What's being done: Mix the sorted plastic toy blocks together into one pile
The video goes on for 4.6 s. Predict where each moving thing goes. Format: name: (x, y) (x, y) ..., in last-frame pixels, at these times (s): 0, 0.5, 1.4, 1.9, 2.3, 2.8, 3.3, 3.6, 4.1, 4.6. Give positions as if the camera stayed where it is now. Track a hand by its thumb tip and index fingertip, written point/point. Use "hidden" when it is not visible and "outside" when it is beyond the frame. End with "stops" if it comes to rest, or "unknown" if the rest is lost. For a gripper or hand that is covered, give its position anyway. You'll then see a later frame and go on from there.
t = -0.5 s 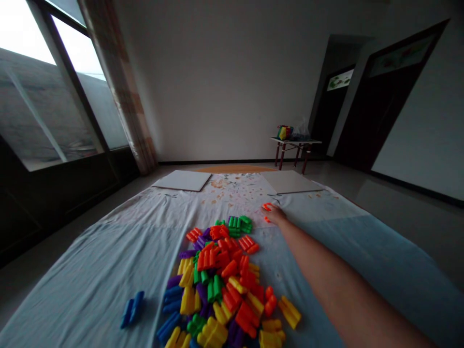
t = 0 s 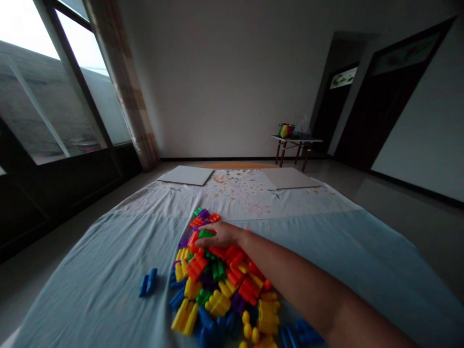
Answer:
pile of colorful plastic toy blocks: (221, 276) (222, 285) (207, 276) (205, 274) (203, 282) (194, 286) (190, 281) (193, 272) (193, 272) (190, 277)
right hand: (199, 251)/(197, 234) (297, 299)/(289, 265) (201, 258)/(210, 225) (243, 247)/(247, 236) (191, 271)/(195, 237) outside/(236, 315) (198, 278)/(206, 233) (260, 283)/(261, 252) (220, 242)/(221, 227) (188, 233)/(193, 230)

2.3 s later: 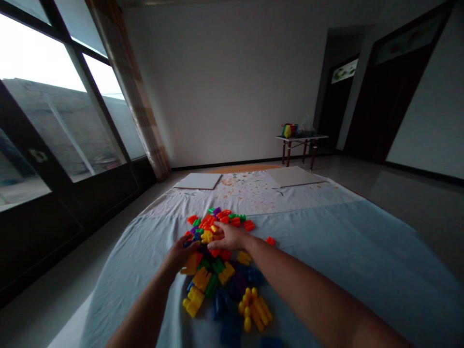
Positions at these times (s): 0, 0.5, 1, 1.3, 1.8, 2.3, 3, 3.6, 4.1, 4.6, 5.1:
pile of colorful plastic toy blocks: (219, 263) (213, 265) (209, 260) (211, 255) (210, 256) (208, 261) (210, 265) (205, 266) (197, 269) (209, 268) (201, 272)
left hand: (202, 240)/(196, 237) (199, 298)/(189, 267) (212, 309)/(203, 269) outside/(244, 310) (164, 251)/(165, 247) (163, 264)/(167, 255) (163, 263)/(167, 253) (161, 264)/(165, 252) (159, 263)/(164, 252) (162, 261)/(166, 250) (162, 260)/(166, 250)
right hand: (209, 250)/(210, 228) outside/(246, 284) (215, 256)/(218, 224) (265, 262)/(266, 240) (230, 231)/(231, 220) (205, 226)/(208, 224) (206, 216)/(208, 215) (224, 229)/(227, 222) (197, 235)/(198, 228) (201, 218)/(202, 215) (215, 240)/(208, 244)

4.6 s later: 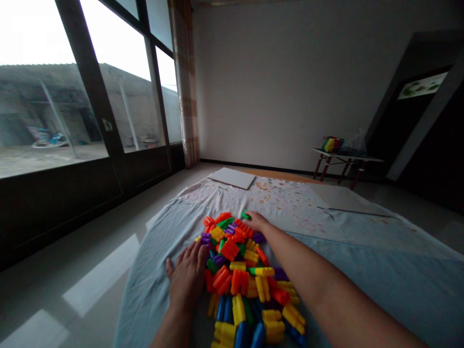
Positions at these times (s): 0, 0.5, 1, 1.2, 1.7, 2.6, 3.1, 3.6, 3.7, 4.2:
pile of colorful plastic toy blocks: (241, 276) (241, 280) (242, 278) (239, 284) (244, 280) (242, 273) (241, 270) (243, 281) (245, 282) (245, 290)
left hand: (201, 253)/(204, 241) (202, 252)/(204, 241) (203, 257)/(208, 244) (203, 259)/(208, 246) (225, 260)/(227, 243) unknown
right hand: (239, 217)/(239, 213) (263, 250)/(254, 252) outside/(247, 279) (285, 293)/(277, 260) (317, 295)/(312, 271) (317, 293)/(312, 269) (318, 292)/(313, 269) (318, 293)/(314, 272) (318, 293)/(314, 273) (324, 292)/(318, 274)

